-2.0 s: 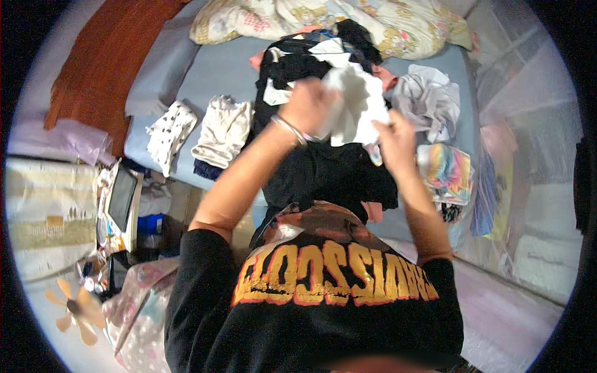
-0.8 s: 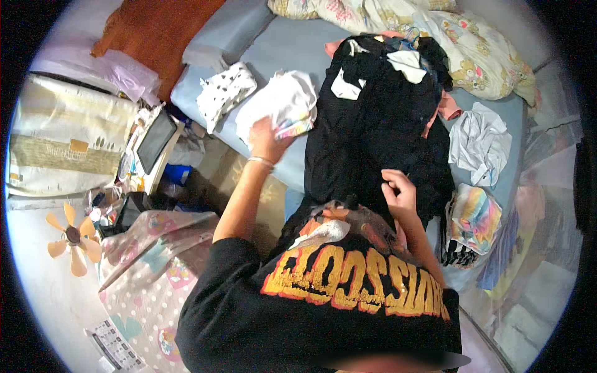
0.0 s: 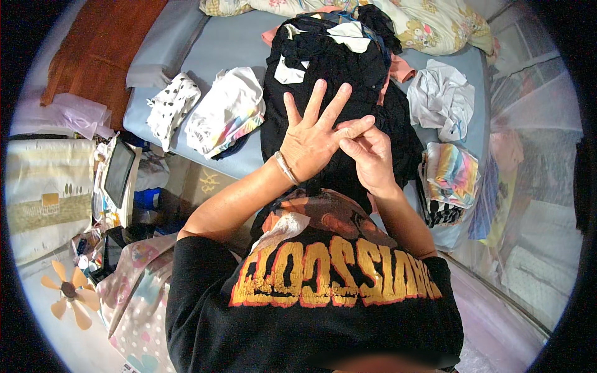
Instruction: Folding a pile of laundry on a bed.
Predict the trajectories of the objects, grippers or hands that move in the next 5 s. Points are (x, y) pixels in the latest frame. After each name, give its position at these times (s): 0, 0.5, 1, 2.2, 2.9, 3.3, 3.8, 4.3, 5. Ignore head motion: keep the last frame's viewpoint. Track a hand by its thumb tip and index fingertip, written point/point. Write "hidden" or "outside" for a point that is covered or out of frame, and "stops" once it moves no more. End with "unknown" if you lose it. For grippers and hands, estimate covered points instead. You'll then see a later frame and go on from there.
black lace-trimmed garment: (331, 162) (331, 162) (331, 162) (331, 162) (331, 162) (331, 162) (331, 162) (331, 162) (343, 146)
left hand: (343, 134)/(370, 121) (341, 149)/(359, 137) (260, 105)/(324, 90) (253, 157)/(254, 154) (220, 191)/(225, 191) (218, 190)/(223, 189) (214, 193)/(220, 195) (225, 191)/(226, 192) (245, 198)/(243, 193)
right hand: (342, 141)/(342, 129) (345, 144)/(346, 142) (419, 123)/(349, 103) (291, 115)/(238, 136) (235, 141)/(204, 175) (234, 142)/(201, 174) (225, 179)/(208, 178) (233, 188)/(226, 185) (349, 134)/(358, 121)

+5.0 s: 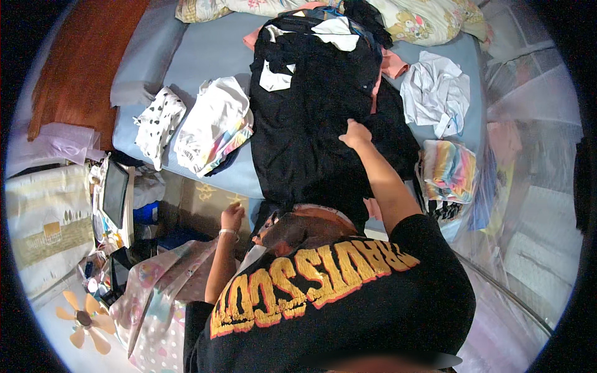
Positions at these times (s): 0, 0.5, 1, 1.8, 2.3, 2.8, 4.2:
black lace-trimmed garment: (336, 154) (316, 172) (325, 139) (341, 120) (372, 186) (359, 202) (359, 193)
left hand: (242, 210)/(240, 205) (285, 164)/(295, 153) (226, 82)/(236, 68) (260, 47)/(264, 32) (229, 167)/(264, 153) (268, 223)/(275, 210) (286, 174)/(285, 167)
right hand: (342, 137)/(350, 122) (319, 191)/(322, 183) (400, 119)/(404, 111) (400, 111)/(408, 108) (413, 192)/(422, 188) (357, 224)/(353, 211) (401, 203)/(403, 204)

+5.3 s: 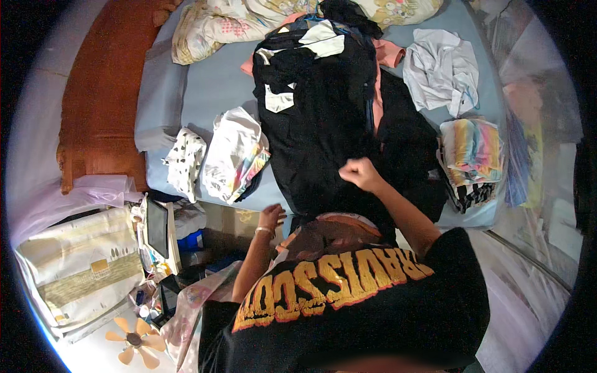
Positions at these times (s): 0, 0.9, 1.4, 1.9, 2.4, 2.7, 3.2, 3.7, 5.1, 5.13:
small black garment: (283, 70) (283, 70) (283, 70) (283, 70) (283, 70) (283, 70) (297, 71) (315, 107) (334, 209) (337, 205)
left hand: (279, 206)/(281, 206) (325, 177)/(310, 153) (297, 148)/(299, 152) (317, 186)/(307, 168) (310, 166)/(307, 166) (303, 125)/(290, 108) (308, 86)/(295, 70) (294, 104)/(309, 95) (265, 157)/(293, 135) (273, 156)/(294, 135)
right hand: (344, 174)/(345, 173) (347, 210)/(339, 200) (382, 195)/(381, 177) (375, 205)/(375, 195) (369, 184)/(373, 157) (358, 189)/(359, 159) (354, 195)/(356, 166) (357, 190)/(358, 161) (396, 165)/(383, 132) (395, 165)/(380, 132)

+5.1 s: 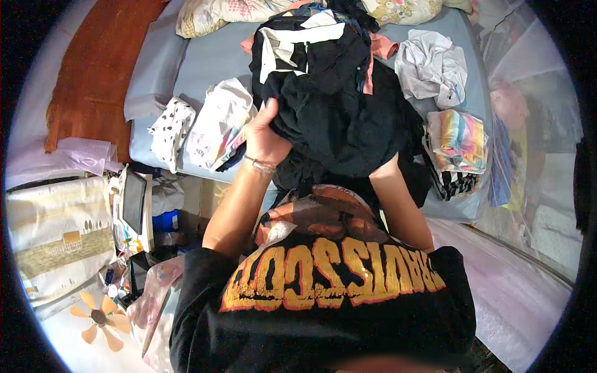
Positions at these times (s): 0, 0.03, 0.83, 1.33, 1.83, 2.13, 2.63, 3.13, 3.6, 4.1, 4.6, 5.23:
small black garment: (331, 121) (333, 121) (325, 114) (330, 114) (322, 152) (320, 153) (316, 137) (318, 151) (318, 150) (330, 81) (320, 134) (323, 139)
left hand: (261, 95)/(290, 81) (269, 97)/(290, 84) (235, 110)/(246, 82) (226, 102)/(231, 93) (258, 159)/(257, 157) (281, 165)/(274, 161) (287, 102)/(312, 98) (287, 152)/(284, 148) (293, 140)/(304, 143) (253, 52)/(259, 40) (256, 149)/(258, 140) (282, 162)/(279, 154)
right hand: (386, 115)/(373, 87) (385, 115)/(371, 88) (413, 108)/(393, 94) (426, 107)/(408, 92) (378, 160)/(380, 158) (368, 170)/(377, 162) (326, 181)/(324, 176) (353, 185)/(359, 184) (339, 169)/(344, 154) (405, 67)/(403, 61) (386, 161)/(386, 157) (370, 148)/(376, 142)

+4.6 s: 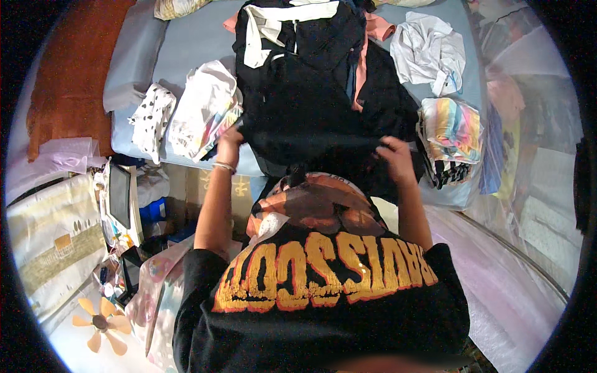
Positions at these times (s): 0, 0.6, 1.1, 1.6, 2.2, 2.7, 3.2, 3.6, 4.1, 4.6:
small black garment: (312, 121) (315, 125) (313, 120) (307, 130) (373, 47) (329, 139) (381, 142) (363, 235) (379, 144) (389, 112)
left hand: (244, 135)/(246, 125) (271, 147)/(268, 138) (289, 136)/(276, 124) (254, 119)/(252, 113) (145, 39)/(150, 29) (312, 96)/(332, 94) (343, 177)/(349, 146) outside (336, 112)/(352, 84) (309, 31)/(328, 8)
right hand: (380, 152)/(380, 148) (362, 134)/(369, 129) (343, 132)/(354, 134) (363, 135)/(368, 135) (471, 105)/(477, 104) (349, 120)/(347, 110) (446, 137)/(423, 120) (435, 371)/(449, 365) (483, 184)/(476, 166) (486, 170)/(490, 162)

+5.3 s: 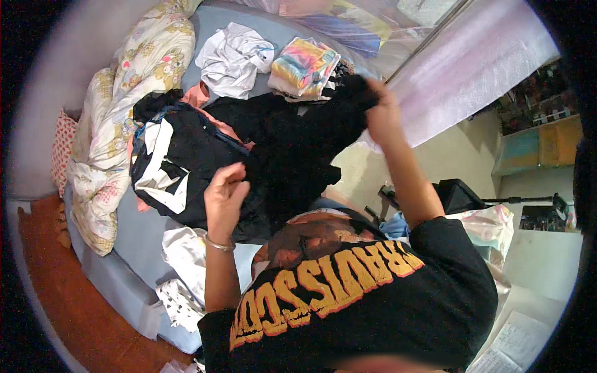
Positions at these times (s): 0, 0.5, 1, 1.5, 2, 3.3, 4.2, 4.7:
small black garment: (312, 131) (378, 70) (364, 74) stops
black lace-trimmed garment: (285, 196) (285, 196) (285, 196) (274, 187) (267, 195) (255, 215) (263, 170) (260, 182)
left hand: (246, 184)/(241, 167) (245, 194)/(245, 191) (276, 233)/(277, 232) (266, 228)/(251, 224) (241, 212)/(237, 205) (249, 222)/(242, 220) (253, 229)/(244, 225) (237, 191)/(237, 191)
right hand: (360, 111)/(351, 83) (396, 27)/(395, 24) (303, 142)/(294, 130) (301, 156)/(300, 154) (297, 164)/(291, 159) (301, 154)/(290, 151) (295, 153)/(283, 146) (253, 197)/(237, 182)

